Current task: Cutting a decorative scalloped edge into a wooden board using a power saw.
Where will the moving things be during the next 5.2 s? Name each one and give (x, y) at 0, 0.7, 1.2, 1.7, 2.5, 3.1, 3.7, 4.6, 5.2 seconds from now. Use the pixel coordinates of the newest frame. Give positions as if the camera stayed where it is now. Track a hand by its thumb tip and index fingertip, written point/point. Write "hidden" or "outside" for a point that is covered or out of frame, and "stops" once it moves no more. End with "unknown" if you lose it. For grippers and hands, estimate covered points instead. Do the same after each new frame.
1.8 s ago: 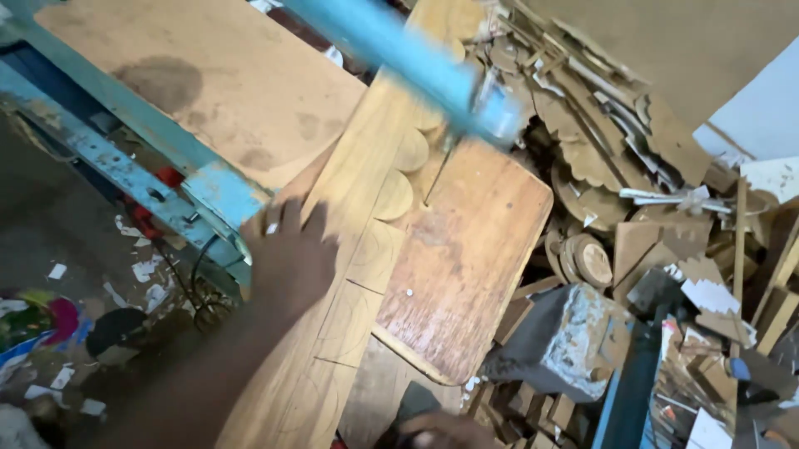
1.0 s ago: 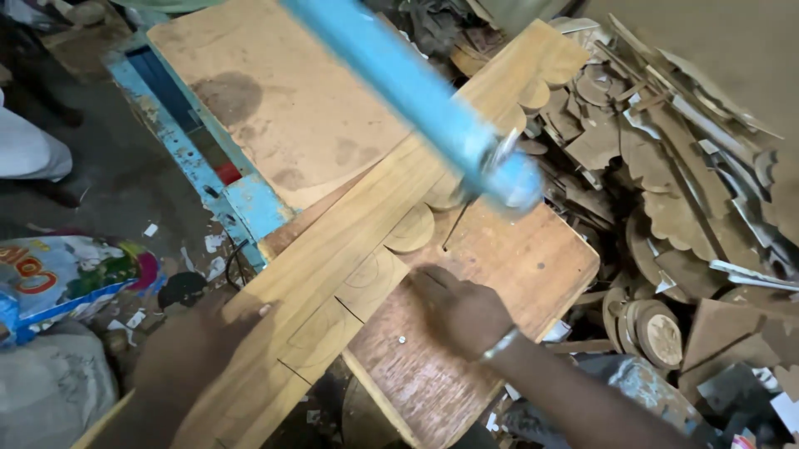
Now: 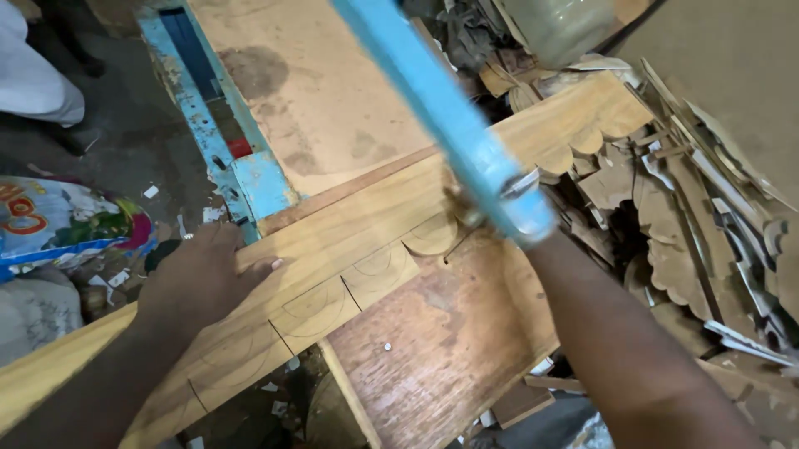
long wooden board with scalloped edge: (343, 253) (362, 247) (377, 250) (383, 248) (385, 250) (389, 269) (389, 266) (394, 280) (391, 280)
left hand: (272, 265)/(234, 244) (312, 246)/(290, 201) (320, 256)/(307, 206) (294, 272)/(273, 227) (274, 311)/(236, 310) (263, 370)/(288, 334) (280, 349)/(259, 339) (289, 374)/(251, 360) (290, 370)/(243, 352)
right hand: (463, 181)/(459, 167) (461, 196)/(472, 162) (479, 196)/(479, 160) (469, 178)/(473, 150) (452, 179)/(456, 139) (450, 180)/(451, 141) (448, 181)/(451, 142) (442, 188)/(446, 147) (444, 186)/(440, 143)

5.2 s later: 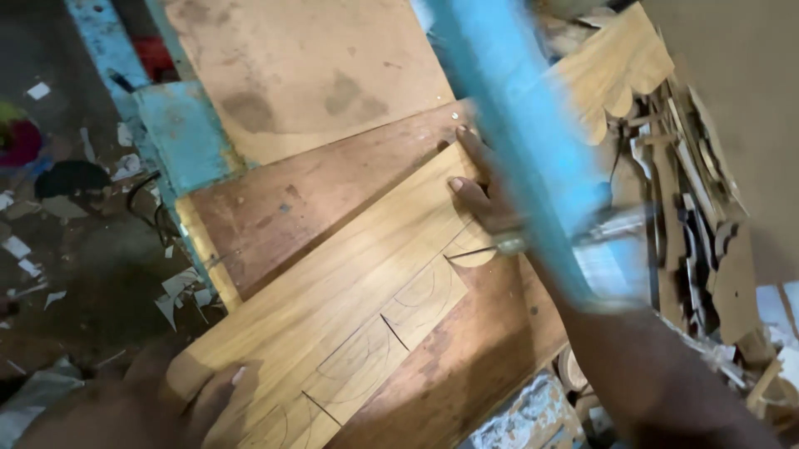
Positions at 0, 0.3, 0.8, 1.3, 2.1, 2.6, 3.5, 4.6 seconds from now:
long wooden board with scalloped edge: (366, 288) (365, 286) (365, 284) (369, 282) (364, 277) (357, 269) stops
left hand: (223, 374)/(164, 341) (226, 375)/(158, 368) (230, 372)/(166, 366) (233, 378)/(172, 360) (230, 379)/(168, 385) (226, 362)/(205, 358) (221, 360)/(172, 293) (259, 380)/(208, 313)
right hand: (454, 185)/(462, 127) (449, 178)/(457, 121) (449, 179)/(459, 121) (447, 171)/(455, 115) (442, 163)/(443, 109) (437, 152)/(441, 96) (432, 146)/(436, 91) (417, 140)/(416, 82)

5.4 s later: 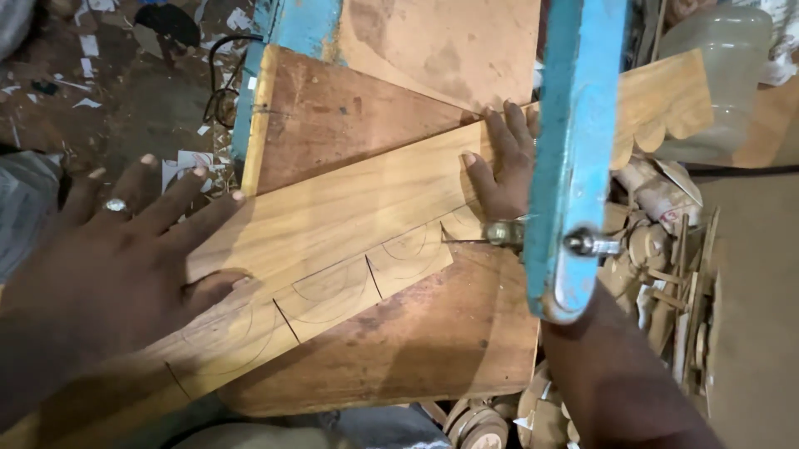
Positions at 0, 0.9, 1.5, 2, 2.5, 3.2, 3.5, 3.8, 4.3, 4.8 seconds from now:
long wooden board with scalloped edge: (360, 232) (371, 246) (368, 246) (361, 253) (358, 242) (362, 243) (364, 246) (368, 247) (370, 245) (373, 241)
left hand: (234, 280)/(229, 190) (252, 311)/(232, 228) (257, 317)/(235, 237) (250, 337)/(225, 248) (243, 312)/(222, 228) (251, 325)/(224, 241) (259, 333)/(229, 256) (265, 330)/(233, 254) (269, 333)/(237, 257) (268, 335)/(236, 260)
right hand: (468, 161)/(492, 112) (466, 156)/(483, 105) (463, 153)/(479, 101) (459, 157)/(476, 105) (456, 151)/(473, 99) (455, 139)/(471, 84) (456, 139)/(467, 81) (458, 139)/(472, 81) (461, 134)/(473, 72) (461, 129)/(475, 66)

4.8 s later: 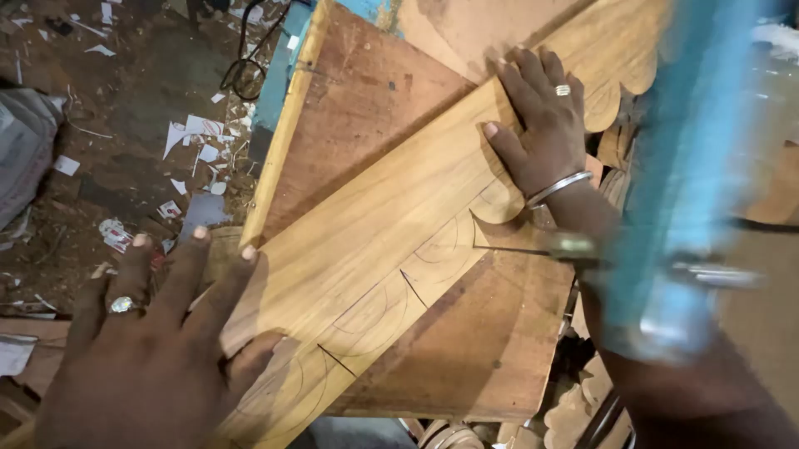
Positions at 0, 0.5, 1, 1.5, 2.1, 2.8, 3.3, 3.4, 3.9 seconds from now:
long wooden board with scalloped edge: (385, 243) (387, 240) (388, 240) (391, 238) (399, 233) (397, 234) (394, 241) stops
left hand: (267, 339)/(236, 256) (269, 340)/(241, 254) (270, 340)/(239, 255) (274, 340)/(242, 256) (296, 378)/(307, 280) (307, 402)/(316, 299) (311, 413)/(317, 302) (312, 416)/(319, 302) (313, 416)/(324, 303)
right hand: (485, 128)/(504, 62) (483, 125)/(502, 59) (482, 123)/(500, 58) (485, 121)/(501, 54) (486, 113)/(499, 46) (482, 105)/(492, 50) (483, 108)/(491, 59) (482, 108)/(491, 59) (478, 105)/(487, 47)

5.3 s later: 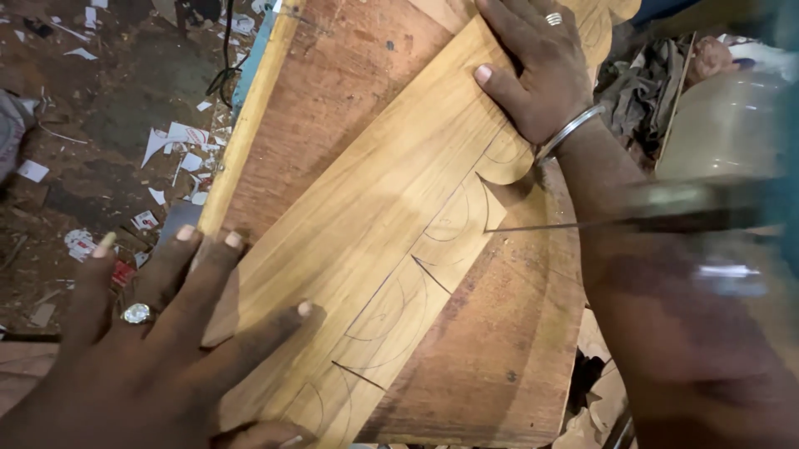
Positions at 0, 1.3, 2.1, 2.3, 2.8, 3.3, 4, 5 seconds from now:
left hand: (286, 438)/(298, 316) (312, 414)/(323, 324) (322, 409)/(323, 326) (324, 406)/(322, 322) (322, 410)/(325, 326) (340, 406)/(341, 331) (342, 402)/(335, 338) outside/(357, 380)
right hand: (480, 74)/outside (465, 55)/outside (454, 51)/outside (448, 53)/outside (450, 47)/outside (448, 42)/outside (448, 35)/outside outside/(426, 379)

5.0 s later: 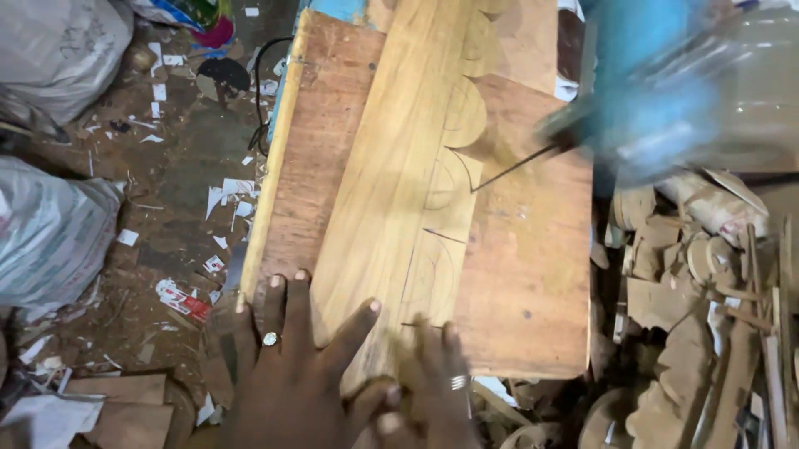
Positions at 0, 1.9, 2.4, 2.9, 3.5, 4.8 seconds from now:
long wooden board with scalloped edge: (392, 212) (388, 202) (390, 204) (388, 207) (385, 194) (385, 198)
left hand: (391, 392)/(374, 306) (449, 146)/(444, 85) (452, 146)/(445, 87) (457, 144)/(444, 84) (453, 137)/(465, 117) (452, 134)/(461, 114)

